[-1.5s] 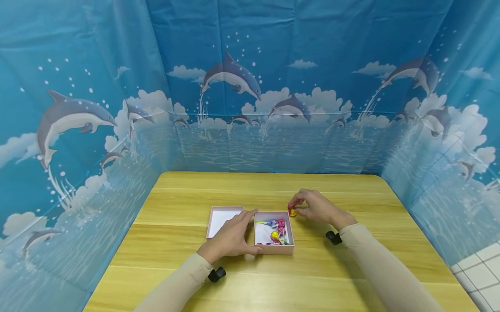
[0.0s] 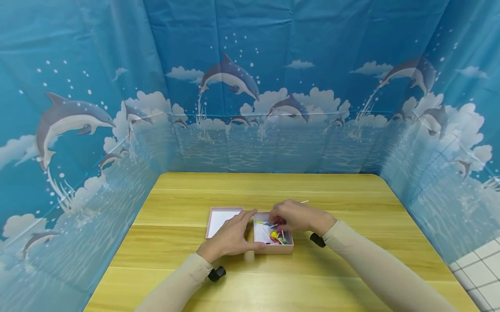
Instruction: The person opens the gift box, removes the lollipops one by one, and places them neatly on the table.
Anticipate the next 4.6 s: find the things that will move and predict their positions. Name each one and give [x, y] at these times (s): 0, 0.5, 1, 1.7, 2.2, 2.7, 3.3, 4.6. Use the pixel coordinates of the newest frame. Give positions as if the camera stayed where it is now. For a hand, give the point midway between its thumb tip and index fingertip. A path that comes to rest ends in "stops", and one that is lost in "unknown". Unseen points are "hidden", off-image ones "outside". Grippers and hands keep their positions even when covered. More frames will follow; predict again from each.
pink lollipop: [280, 222] [280, 222] [280, 222] [277, 218] [278, 214] [279, 213] [288, 211] [296, 218]
right hand: [281, 228] [282, 227] [283, 225] [283, 218] [288, 213] [294, 211] [305, 210] [312, 217]

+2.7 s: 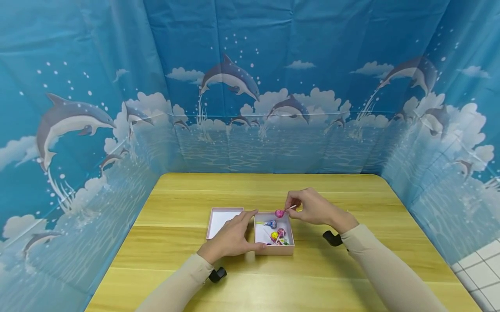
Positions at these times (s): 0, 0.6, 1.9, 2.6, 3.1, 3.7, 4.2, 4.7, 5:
pink lollipop: [280, 213] [288, 212] [296, 219] stops
right hand: [295, 212] [306, 211] [312, 218] [310, 220] [311, 220] [311, 220] [311, 220] [313, 218] [311, 216]

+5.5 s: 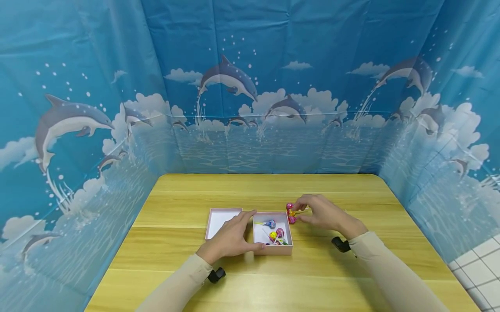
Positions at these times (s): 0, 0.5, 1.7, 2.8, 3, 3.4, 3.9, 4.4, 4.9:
right hand: [302, 215] [292, 218] [275, 225] [274, 232] [275, 234] [273, 234] [274, 232] [275, 228] [274, 224]

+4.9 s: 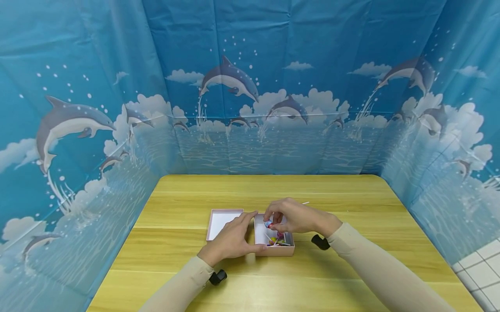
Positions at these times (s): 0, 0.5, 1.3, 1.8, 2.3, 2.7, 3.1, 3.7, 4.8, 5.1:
blue lollipop: [269, 224] [273, 220] [284, 215] [291, 215] [294, 218] [296, 221] [296, 224] [295, 226] stops
right hand: [275, 226] [278, 221] [288, 217] [296, 217] [300, 219] [302, 223] [303, 225] stops

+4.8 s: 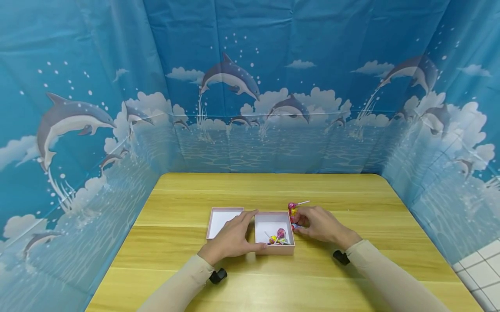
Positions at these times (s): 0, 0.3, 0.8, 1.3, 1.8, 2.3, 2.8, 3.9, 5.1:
right hand: [303, 227] [304, 227] [305, 226] [305, 222] [299, 220] [290, 223] [286, 229] stops

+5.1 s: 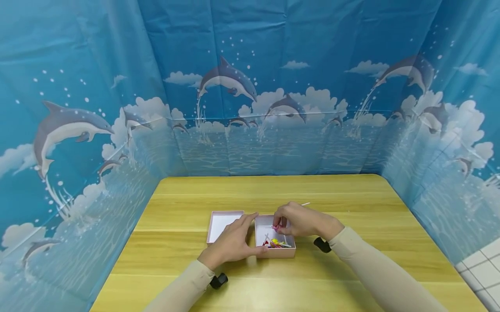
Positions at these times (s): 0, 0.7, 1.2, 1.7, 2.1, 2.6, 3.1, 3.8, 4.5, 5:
pink lollipop: [277, 228] [278, 226] [281, 224] [286, 223] [290, 222] [295, 223] [299, 226] [299, 232] [299, 236] [299, 238]
right hand: [284, 231] [283, 227] [286, 227] [292, 225] [295, 224] [300, 225] [304, 227] [306, 232] [305, 237] [306, 238]

